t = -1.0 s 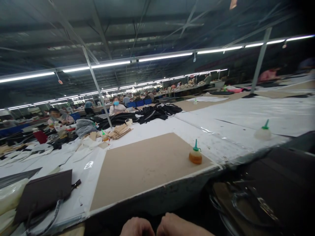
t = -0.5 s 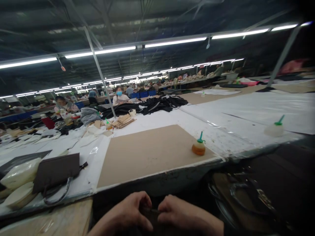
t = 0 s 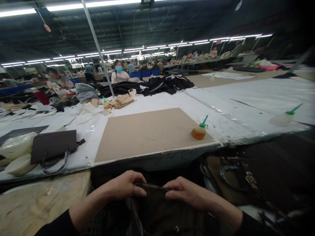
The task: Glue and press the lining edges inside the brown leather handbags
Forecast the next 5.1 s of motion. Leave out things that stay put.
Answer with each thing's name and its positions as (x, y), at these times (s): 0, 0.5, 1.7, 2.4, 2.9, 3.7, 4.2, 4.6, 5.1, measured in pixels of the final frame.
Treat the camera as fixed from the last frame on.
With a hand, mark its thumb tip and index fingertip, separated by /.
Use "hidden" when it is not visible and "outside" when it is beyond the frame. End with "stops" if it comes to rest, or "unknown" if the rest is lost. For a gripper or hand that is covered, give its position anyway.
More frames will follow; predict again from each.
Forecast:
brown leather handbag: (162, 213) (164, 211) (162, 213) (164, 212) (150, 187) (172, 220) (171, 216) (164, 200) (157, 184)
left hand: (145, 196)/(148, 189) (148, 190)/(151, 188) (144, 191)/(144, 187) (147, 187)/(146, 187) (151, 190)/(152, 187) (155, 194)/(155, 189) (159, 191)/(158, 191) (159, 188)/(158, 193) (157, 192)/(154, 185)
right hand: (168, 199)/(164, 203) (157, 194)/(152, 185) (155, 189)/(157, 190) (157, 189)/(157, 182) (158, 189)/(156, 191) (168, 196)/(164, 196) (166, 195)/(167, 199) (170, 196)/(176, 197) (165, 195)/(168, 195)

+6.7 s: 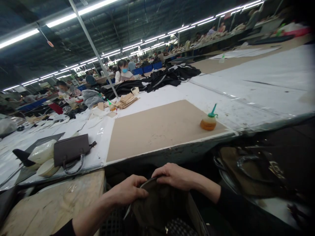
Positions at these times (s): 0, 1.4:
brown leather handbag: (165, 210) (159, 205)
right hand: (159, 182)/(153, 183) (157, 193)/(154, 194)

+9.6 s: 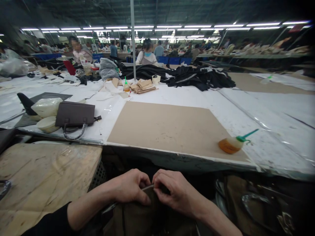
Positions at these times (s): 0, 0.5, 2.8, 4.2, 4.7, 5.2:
brown leather handbag: (150, 216) (150, 221) (163, 215) hidden hidden (171, 212)
left hand: (149, 205)/(149, 195) (151, 203)/(147, 189) (156, 194)/(155, 196) unknown
right hand: (161, 190)/(158, 192) (163, 195)/(159, 197) (167, 197)/(162, 194) unknown

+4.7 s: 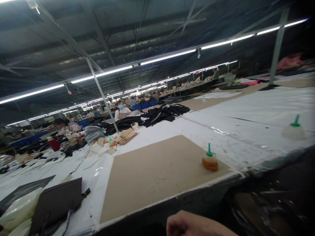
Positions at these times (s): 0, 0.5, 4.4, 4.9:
brown leather handbag: (58, 204) (58, 204) outside outside
right hand: outside (183, 232)/outside outside outside

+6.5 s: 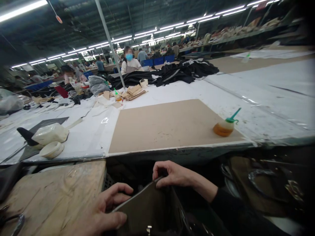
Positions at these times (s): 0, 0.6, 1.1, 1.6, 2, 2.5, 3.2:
brown leather handbag: (153, 213) (156, 210) (149, 221) (139, 233) (143, 235) (158, 222) (194, 222)
left hand: (129, 217)/(132, 192) (129, 213)/(133, 195) (123, 229)/(128, 206) (113, 230)/(118, 221) (128, 221)/(130, 215) (164, 205)/(170, 185) (174, 195)/(184, 186)
right hand: (158, 189)/(156, 180) (160, 182)/(158, 180) (158, 179)/(158, 184) (144, 200)/(141, 197) (143, 198)/(144, 200) outside/(180, 188) (234, 223)/(214, 202)

